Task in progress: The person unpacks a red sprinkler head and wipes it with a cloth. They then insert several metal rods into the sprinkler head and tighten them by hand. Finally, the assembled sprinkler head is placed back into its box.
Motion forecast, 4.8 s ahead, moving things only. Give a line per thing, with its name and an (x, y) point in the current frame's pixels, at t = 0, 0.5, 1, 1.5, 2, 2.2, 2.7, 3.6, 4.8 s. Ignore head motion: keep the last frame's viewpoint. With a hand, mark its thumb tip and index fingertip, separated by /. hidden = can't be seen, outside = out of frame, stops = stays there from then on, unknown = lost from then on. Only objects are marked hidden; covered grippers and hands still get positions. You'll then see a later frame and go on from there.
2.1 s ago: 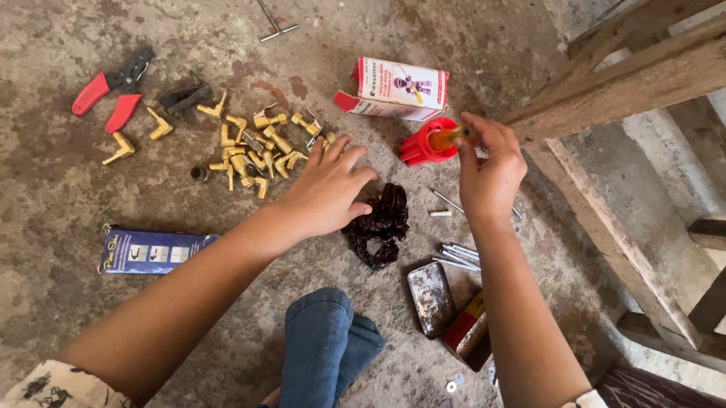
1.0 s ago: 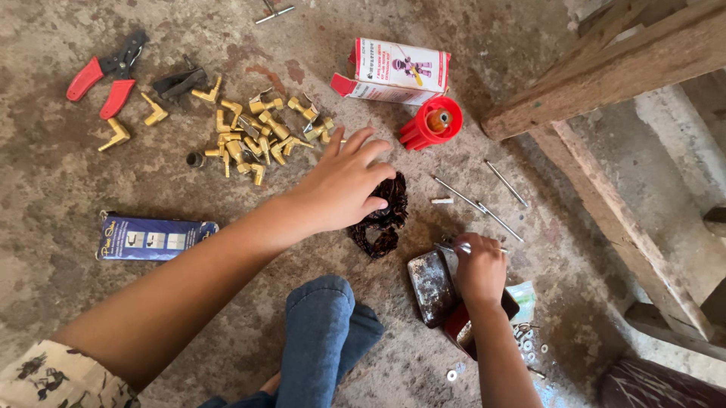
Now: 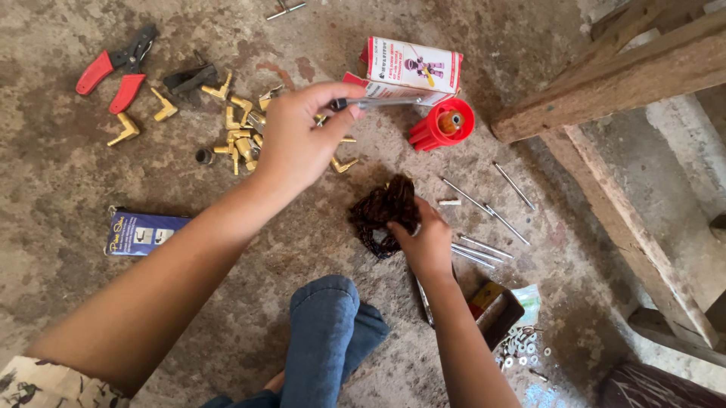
dark patterned cloth: (383, 213) (413, 161) (451, 193) (403, 204) (378, 221) stops
red ribbed plastic holder: (441, 126) (441, 126) (441, 126) (441, 126) (441, 126) (443, 120) (464, 114) (470, 122) (457, 115)
orange handle with metal socket: (450, 121) (450, 121) (450, 121) (450, 121) (445, 119) (444, 119) (457, 115) (466, 121) (467, 112)
metal rod with black socket: (369, 102) (401, 113) (436, 126) (418, 164) (463, 150) (510, 110) (516, 110) (485, 119) (490, 108)
thin metal rod: (465, 195) (465, 195) (465, 195) (465, 195) (465, 195) (465, 195) (465, 195) (465, 195) (435, 157)
left hand: (361, 110)/(369, 92) (406, 148)/(400, 140) (451, 152)/(426, 128) (434, 191)/(424, 168) (458, 152)/(464, 106) (449, 145)/(459, 57) (447, 142)/(467, 96) (458, 151)/(480, 106) (403, 147)/(405, 158)
right hand: (389, 223)/(411, 194) (403, 179)/(438, 135) (460, 203)/(485, 175) (419, 196)/(434, 169) (471, 144)/(478, 131) (541, 125)/(554, 119) (520, 113)/(530, 96) (516, 149)/(514, 142) (452, 189)/(469, 176)

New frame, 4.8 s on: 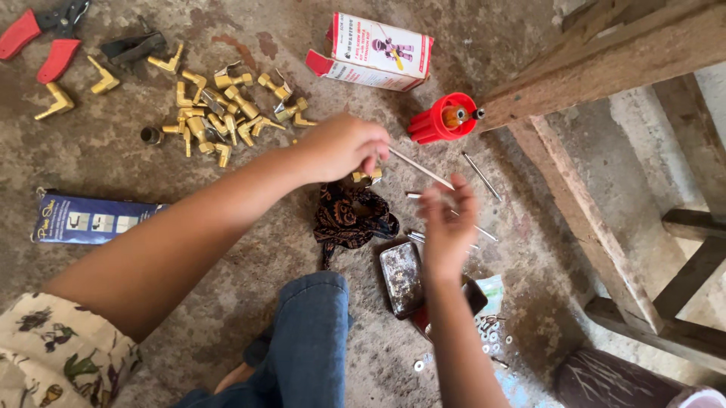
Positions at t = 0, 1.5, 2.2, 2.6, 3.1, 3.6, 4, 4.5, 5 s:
dark patterned cloth: (353, 218) (412, 196) (428, 185) (382, 195) (376, 185) stops
thin metal rod: (420, 168) (407, 165) (399, 150) (394, 142) (398, 179) (477, 123) (459, 97) (476, 90) hidden
left hand: (383, 146)/(385, 158) (432, 152)/(426, 146) (424, 183)/(405, 177) (391, 147)/(392, 146) (419, 178)/(411, 171) (353, 117)/(359, 119) (345, 125)/(361, 116) (356, 135)/(364, 113) (372, 151)/(382, 122)
right hand: (431, 193)/(449, 180) (423, 194)/(438, 169) (432, 174)/(445, 152) (403, 177)/(420, 154) (423, 170)/(428, 159) (542, 123)/(549, 114) (507, 92)/(513, 83) (507, 89)/(509, 78) (511, 129)/(519, 113)

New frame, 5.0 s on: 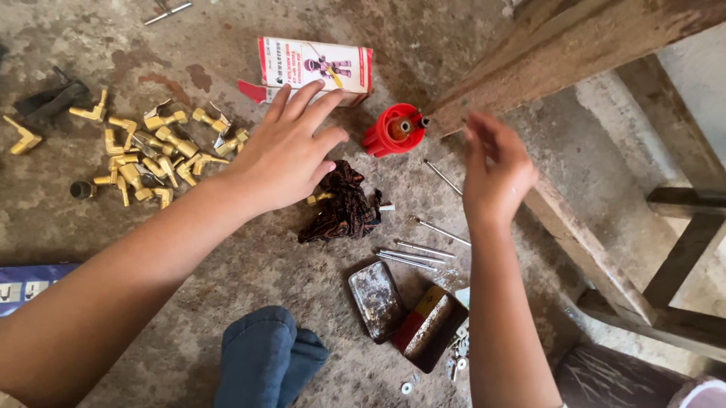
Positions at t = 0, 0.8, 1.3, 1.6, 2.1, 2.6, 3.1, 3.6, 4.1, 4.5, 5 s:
dark patterned cloth: (344, 206) (344, 206) (344, 206) (344, 206) (353, 177) (360, 192) (375, 187) (361, 182) (319, 219) stops
thin metal rod: (425, 248) (447, 238) (361, 174) (333, 162) (328, 156) (321, 149) (335, 146) (325, 170) (324, 171) (422, 136) (430, 124)
left hand: (331, 170)/(339, 139) (335, 181)/(342, 152) (348, 186)/(345, 169) (319, 147)/(311, 149) (336, 149)/(325, 154) (328, 108)/(310, 119) (348, 154)/(344, 143) (325, 159)/(324, 145) (335, 164)/(328, 142) (332, 170)/(329, 125) (334, 175)/(334, 128)
right hand: (471, 133)/(476, 116) (423, 238)/(423, 233) (365, 178)/(367, 172) (365, 207)/(381, 191) (352, 190)/(374, 169) (366, 192)/(387, 182) (385, 179)/(406, 167) (365, 163)/(382, 150) (356, 170)/(361, 158) (481, 134)/(490, 132) (485, 109)/(490, 106)

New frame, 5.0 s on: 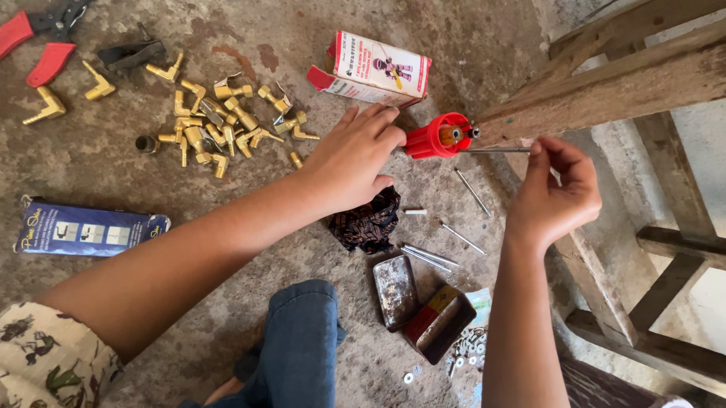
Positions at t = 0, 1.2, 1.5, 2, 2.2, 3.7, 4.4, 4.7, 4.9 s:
dark patterned cloth: (368, 223) (368, 223) (368, 223) (368, 223) (368, 223) (388, 186) (384, 199) (382, 213) (393, 201)
thin metal rod: (472, 192) (472, 192) (476, 189) (475, 201) (482, 225) hidden (402, 160) (377, 178) (379, 174)
left hand: (388, 183)/(396, 140) (383, 186)/(389, 144) (382, 187)/(389, 146) (380, 190)/(388, 150) (380, 192)/(388, 153) (379, 166)/(379, 167) (391, 139)/(399, 134) (398, 151)/(397, 132) (392, 176)/(394, 169)
right hand: (540, 144)/(546, 141) (520, 179)/(522, 171) (473, 225)/(488, 205) (488, 230)/(493, 227) (500, 230)/(510, 235) (401, 194)/(408, 171) (419, 211)/(430, 200) (415, 218)/(421, 202) (421, 198)/(432, 179)

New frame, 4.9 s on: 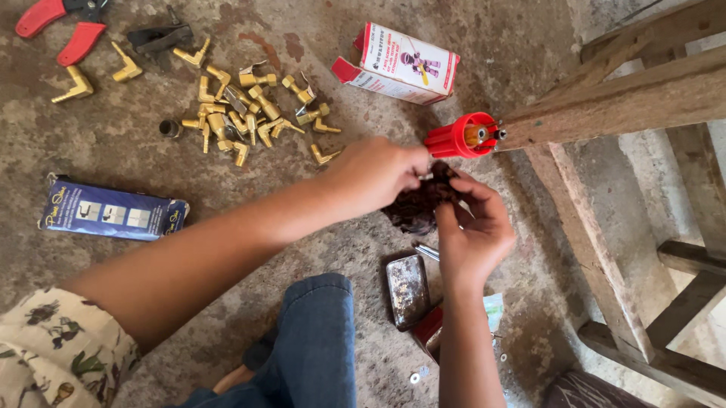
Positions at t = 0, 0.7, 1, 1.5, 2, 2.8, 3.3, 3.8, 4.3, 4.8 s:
dark patterned cloth: (420, 202) (397, 210) (389, 210) stops
thin metal rod: (403, 175) (410, 164) (413, 180) (448, 176) (460, 173) (466, 173) (467, 173) (513, 129) (503, 119) (503, 116)
left hand: (415, 178)/(418, 171) (405, 167)/(409, 159) (413, 184)/(413, 172) (406, 164)/(408, 159) (416, 153)/(416, 154) (413, 151)/(413, 154) (413, 155)/(413, 153) (402, 139)/(403, 122) (395, 138)/(400, 117) (395, 140)/(400, 120)
right hand: (442, 202)/(455, 184) (431, 210)/(435, 186) (423, 189)/(427, 179) (501, 196)/(504, 192) (506, 203)/(509, 199) (512, 199)/(525, 197) (511, 198)/(525, 191) (566, 118)/(577, 117) (539, 106)/(543, 99) (534, 103)/(538, 96)

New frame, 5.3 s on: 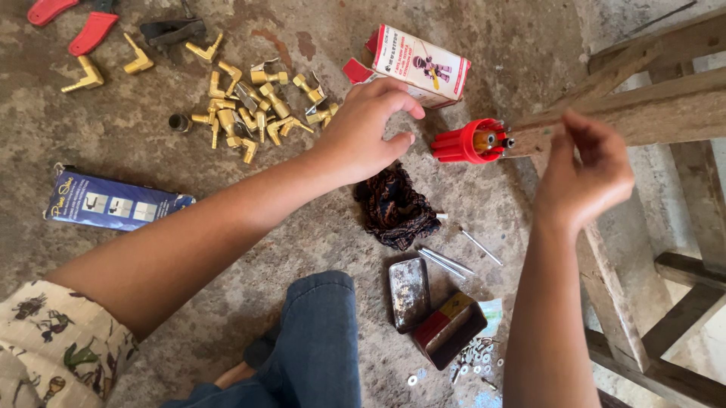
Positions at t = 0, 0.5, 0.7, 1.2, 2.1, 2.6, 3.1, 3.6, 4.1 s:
thin metal rod: (481, 246) (487, 247) (482, 250) (474, 211) (422, 159) (408, 171) (433, 152) (419, 159) (408, 165)
left hand: (410, 140)/(414, 120) (417, 143)/(422, 122) (419, 145)/(425, 125) (427, 158)/(430, 147) (395, 148)/(396, 148) (414, 176)/(413, 172) (429, 164)/(429, 150) (387, 167)/(397, 173) (389, 157)/(397, 162)
right hand: (564, 129)/(572, 121) (489, 255)/(495, 243) (485, 252)/(488, 245) (477, 217)/(479, 214) (431, 216)/(449, 204) (407, 189)/(431, 178) (404, 198)/(424, 190) (423, 191)/(446, 177) (415, 194)/(431, 175)

